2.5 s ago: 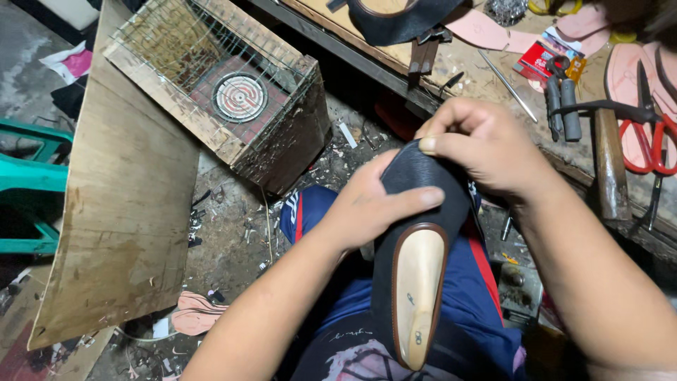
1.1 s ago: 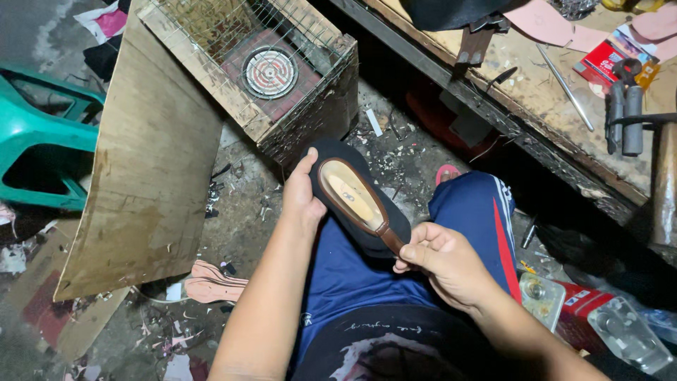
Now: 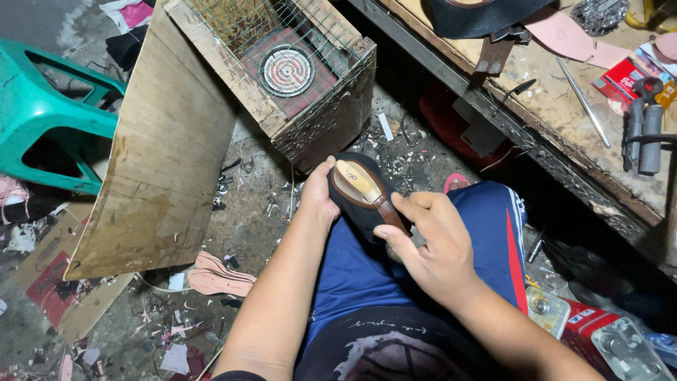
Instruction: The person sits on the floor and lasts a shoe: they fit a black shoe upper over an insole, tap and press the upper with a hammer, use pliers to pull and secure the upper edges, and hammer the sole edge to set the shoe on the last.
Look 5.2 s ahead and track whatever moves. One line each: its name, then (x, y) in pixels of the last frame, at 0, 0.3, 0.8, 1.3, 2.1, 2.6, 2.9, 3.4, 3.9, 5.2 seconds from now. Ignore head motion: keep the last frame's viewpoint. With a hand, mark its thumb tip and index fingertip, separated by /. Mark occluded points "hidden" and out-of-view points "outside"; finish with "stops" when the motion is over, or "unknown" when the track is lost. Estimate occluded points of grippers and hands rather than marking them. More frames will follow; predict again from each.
black shoe upper on wooden last with pink insole: (363, 198) (363, 198) (365, 197) (366, 199) (380, 199) (442, 232) (445, 249) (442, 237) (427, 232) (376, 183)
wooden-handled hammer: (671, 180) (671, 180) (671, 180) (671, 180) (671, 180) (671, 180) (671, 180) (671, 180) (671, 180) outside
left hand: (333, 155)/(349, 157) (333, 156)/(348, 158) (328, 157)/(346, 156) (324, 158)/(342, 158) (408, 225)/(394, 178) (448, 250)/(435, 188) (460, 235)/(449, 206) (457, 208)/(464, 191) (438, 200)/(446, 186) (379, 168)/(376, 140)
right hand: (382, 233)/(398, 199) (387, 229)/(397, 202) (383, 236)/(406, 209) (394, 238)/(414, 211) (423, 224)/(417, 202) (461, 233)/(465, 215) (471, 203)/(465, 206) (478, 183)/(473, 182) (452, 247)/(452, 228) (676, 161)/outside

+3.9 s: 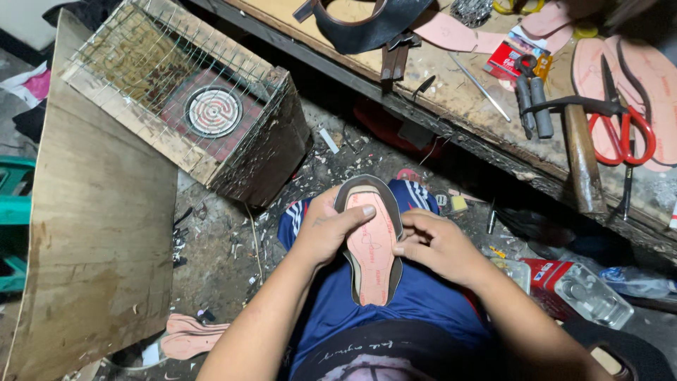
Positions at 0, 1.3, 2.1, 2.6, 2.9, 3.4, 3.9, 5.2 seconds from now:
black shoe upper on wooden last with pink insole: (371, 241) (300, 212) (309, 214) (338, 237) (344, 246) (336, 242) (319, 209) (269, 233)
grey-handled pincer pliers: (531, 95) (531, 95) (581, 78) (432, 264) (447, 278) (440, 270) (366, 212) (289, 253)
wooden-handled hammer: (581, 148) (608, 98) (603, 136) (603, 136) (603, 136) (603, 136) (603, 136) hidden
left hand: (370, 210)/(375, 194) (298, 199)/(291, 171) (311, 208)/(301, 182) (375, 246)/(367, 218) (395, 265)/(397, 236) (388, 260)/(388, 230) (312, 206)/(311, 179) (243, 225)/(250, 208)
right hand: (399, 249)/(396, 230) (564, 122)/(587, 106) (556, 109)/(553, 93) (437, 296)/(417, 280) (452, 313)/(431, 292) (437, 301)/(446, 287) (370, 246)/(383, 213) (304, 275)/(309, 254)

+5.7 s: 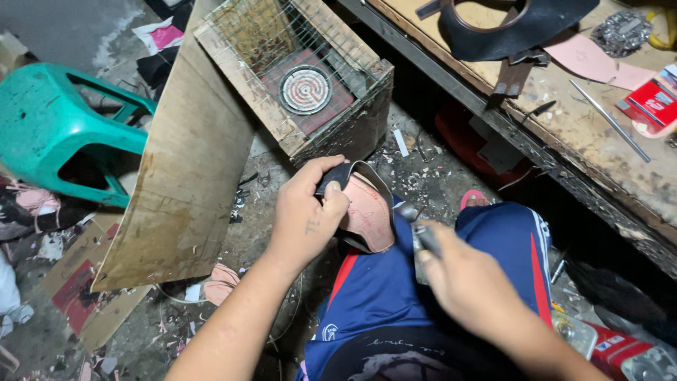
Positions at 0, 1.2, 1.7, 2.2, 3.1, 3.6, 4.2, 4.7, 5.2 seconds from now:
black shoe upper on wooden last with pink insole: (360, 207) (467, 277) (469, 275) (465, 274) (473, 272) (469, 261) (458, 263) (437, 274) (456, 268)
grey-handled pincer pliers: (422, 239) (670, 186) stops
wooden-handled hammer: hidden outside (626, 322) (599, 279) outside stops
left hand: (335, 187)/(340, 161) (508, 249)/(514, 239) (498, 253)/(505, 246) (498, 252)/(504, 245) (476, 202)/(485, 192) (454, 234)/(459, 224) (432, 225)/(438, 227) (421, 220)/(443, 226) (476, 240)/(483, 217)
right hand: (428, 252)/(429, 215) outside (555, 317)/(568, 327) (582, 298)/(605, 297) (491, 299)/(483, 279) (508, 250)/(504, 234) (504, 242)/(498, 238) (481, 235)/(460, 218) (511, 233)/(509, 218)

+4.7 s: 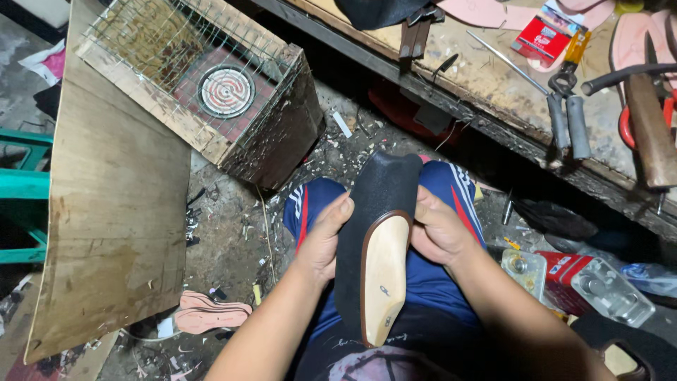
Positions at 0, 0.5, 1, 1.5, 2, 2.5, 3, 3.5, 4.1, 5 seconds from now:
black shoe upper on wooden last with pink insole: (377, 249) (392, 239) (394, 211) (399, 218) (379, 235) (382, 229) (389, 224) (400, 213) (437, 207) (418, 203)
grey-handled pincer pliers: (567, 114) (567, 114) (565, 107) (507, 212) (455, 250) (445, 244) (439, 243) (436, 236) (506, 235) (492, 285)
left hand: (348, 200)/(375, 200) (392, 208)/(404, 183) (428, 233)/(412, 182) (409, 222)/(404, 183) (416, 247)/(419, 217) (417, 233)/(410, 206) (415, 231)/(418, 198) (419, 211)/(415, 190) (442, 221)/(442, 174) (433, 228)/(436, 189)
right hand: (409, 201)/(389, 188) (438, 192)/(434, 177) (541, 135)/(591, 102) (499, 211)/(485, 199) (452, 269)/(457, 238) (440, 266)/(454, 254) (438, 261)/(453, 249) (437, 255)/(443, 233) (465, 243)/(480, 225) (477, 276)/(458, 246)

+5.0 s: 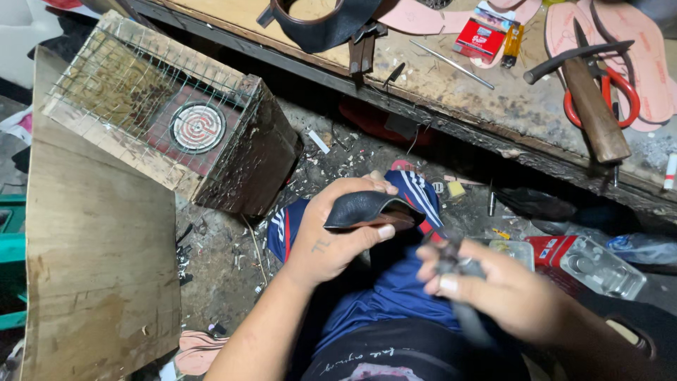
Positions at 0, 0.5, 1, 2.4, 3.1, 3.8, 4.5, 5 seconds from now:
black shoe upper on wooden last with pink insole: (370, 212) (371, 227) (310, 230) (329, 224) (330, 227) (320, 228) (277, 248) (299, 269)
grey-handled pincer pliers: (459, 280) (444, 283) (334, 241) (328, 257) (327, 258) (334, 260) (340, 275) (383, 287)
left hand: (388, 234)/(384, 197) (381, 260)/(376, 224) (295, 249)/(281, 230) (297, 255)/(306, 223) (306, 239)/(315, 221) (296, 260)/(295, 225) (284, 259)/(278, 224) (315, 287)/(314, 253)
right hand: (444, 274)/(424, 246) (425, 282)/(413, 282) (329, 252)/(341, 236) (331, 268)/(343, 256) (331, 274)/(341, 264) (337, 272)/(344, 252) (342, 286)/(318, 262) (382, 295)/(366, 290)

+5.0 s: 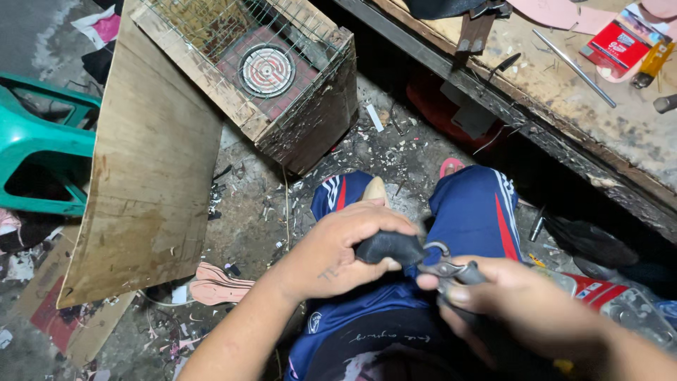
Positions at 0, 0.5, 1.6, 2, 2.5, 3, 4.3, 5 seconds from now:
black shoe upper on wooden last with pink insole: (385, 238) (368, 192) (373, 197) (404, 230) (464, 190) (452, 206) (439, 208) (441, 201)
grey-handled pincer pliers: (453, 280) (417, 222) (431, 261) (437, 254) (517, 246) (505, 226) (486, 224) (473, 220)
left hand: (395, 260)/(406, 227) (375, 193)/(375, 161) (378, 209)/(377, 170) (408, 199)/(388, 172) (464, 199)/(471, 152) (487, 218)/(492, 178) (465, 220)/(473, 192) (461, 217)/(464, 187)
right hand: (454, 289)/(429, 278) (406, 219)/(397, 210) (425, 255)/(400, 245) (430, 254)/(417, 239) (501, 262)/(495, 238) (504, 245)/(514, 212) (484, 244)/(495, 224) (472, 233)/(481, 224)

